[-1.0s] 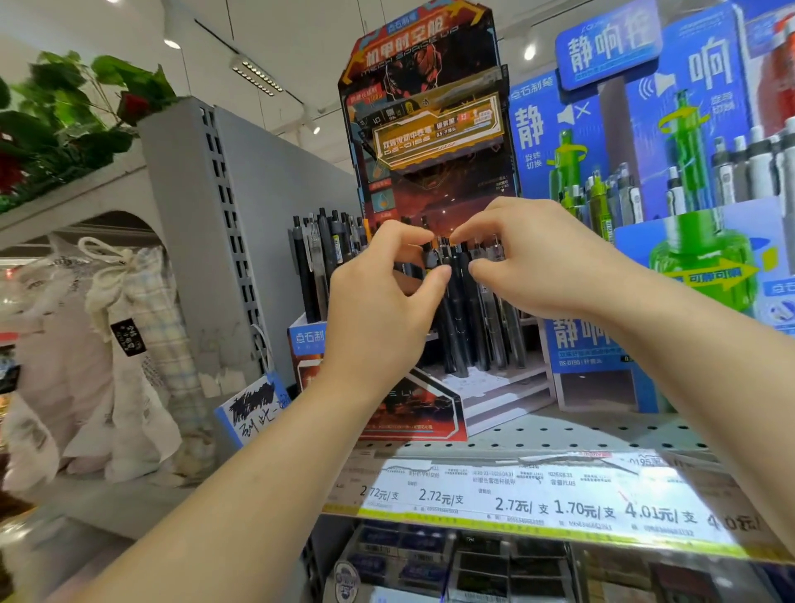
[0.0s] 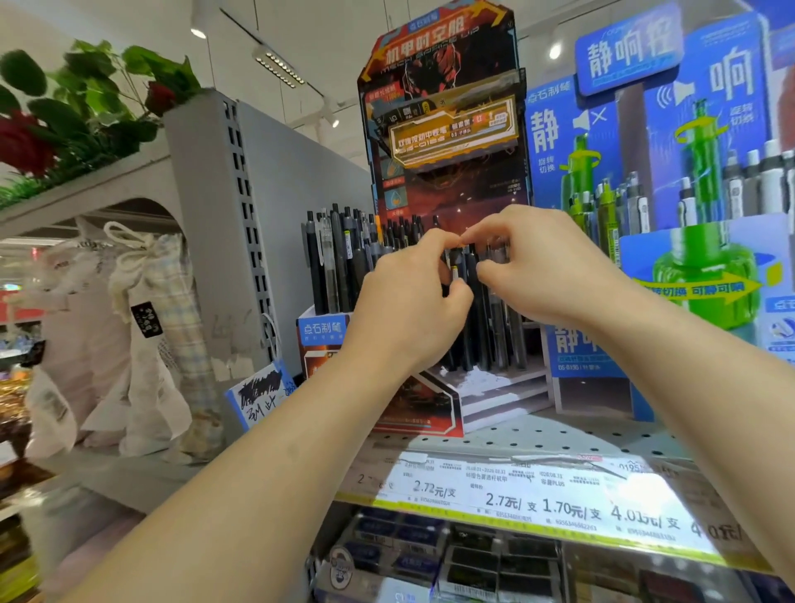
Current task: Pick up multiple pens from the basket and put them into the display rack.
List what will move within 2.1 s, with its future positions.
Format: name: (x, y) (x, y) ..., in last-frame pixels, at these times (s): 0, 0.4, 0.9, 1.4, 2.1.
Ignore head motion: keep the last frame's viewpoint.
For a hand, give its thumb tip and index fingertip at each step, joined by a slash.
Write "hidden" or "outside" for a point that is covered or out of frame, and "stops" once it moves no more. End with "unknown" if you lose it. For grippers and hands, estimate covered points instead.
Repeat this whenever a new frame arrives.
left hand: (463, 271)/(463, 230) (454, 250)/(456, 231) (444, 257)/(453, 223) (435, 236)/(437, 240) (375, 220)/(368, 203)
right hand: (481, 259)/(453, 231) (480, 251)/(457, 227) (484, 257)/(460, 224) (485, 265)/(478, 234) (447, 293)/(446, 238)

